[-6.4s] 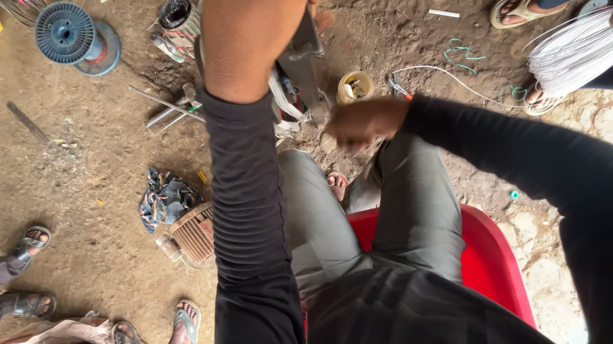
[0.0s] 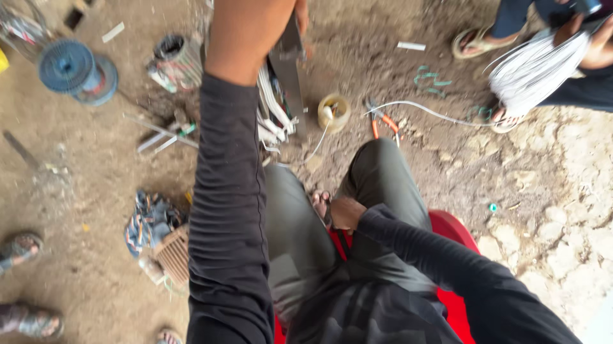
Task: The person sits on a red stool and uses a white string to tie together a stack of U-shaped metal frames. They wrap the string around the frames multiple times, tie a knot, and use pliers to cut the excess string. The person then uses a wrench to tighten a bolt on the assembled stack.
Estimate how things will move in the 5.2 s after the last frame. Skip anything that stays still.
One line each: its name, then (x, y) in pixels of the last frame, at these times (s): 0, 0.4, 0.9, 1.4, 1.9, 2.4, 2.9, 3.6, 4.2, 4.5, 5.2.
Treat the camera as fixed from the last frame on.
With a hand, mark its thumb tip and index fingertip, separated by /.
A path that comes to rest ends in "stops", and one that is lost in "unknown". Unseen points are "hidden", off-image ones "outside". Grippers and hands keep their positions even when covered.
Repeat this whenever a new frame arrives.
stacked metal coil-winding frame with white wire: (279, 96) (283, 112) (303, 135) (376, 91) (382, 123) (409, 136) (428, 158) (418, 153) (402, 153) (407, 157) (420, 156)
metal wrench: (343, 241) (339, 223) stops
left hand: outside/(294, 9) outside/(302, 33) (400, 4)/(350, 45) (315, 120)/(318, 126) (342, 147)/(335, 143) (360, 151)/(351, 149) (364, 153)/(350, 152) (363, 151)/(336, 162) (348, 152)/(321, 153) (338, 154)/(354, 141) (350, 148)/(326, 162)
right hand: (343, 223)/(342, 218) (291, 146)/(307, 123) (314, 146)/(324, 133) (420, 117)/(405, 120) (412, 140)/(436, 129) (411, 158)/(428, 133) (387, 183)/(388, 161) (387, 195)/(380, 169) (394, 200)/(388, 182) (389, 190)/(383, 171) (384, 186)/(380, 163)

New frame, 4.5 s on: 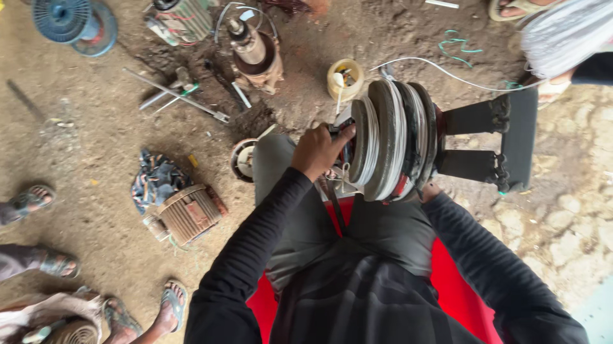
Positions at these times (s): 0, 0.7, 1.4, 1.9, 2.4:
stacked metal coil-winding frame with white wire: (414, 141) (428, 141) (425, 131) (422, 127) (430, 125)
left hand: (339, 134)/(357, 122) (350, 130)/(326, 143) (361, 122)/(338, 118) (360, 119)/(339, 116) (361, 126)/(356, 123)
right hand: (391, 174)/(388, 153) (387, 169)/(385, 145) (385, 182)/(384, 153) (405, 164)/(397, 148) (394, 152)/(389, 136)

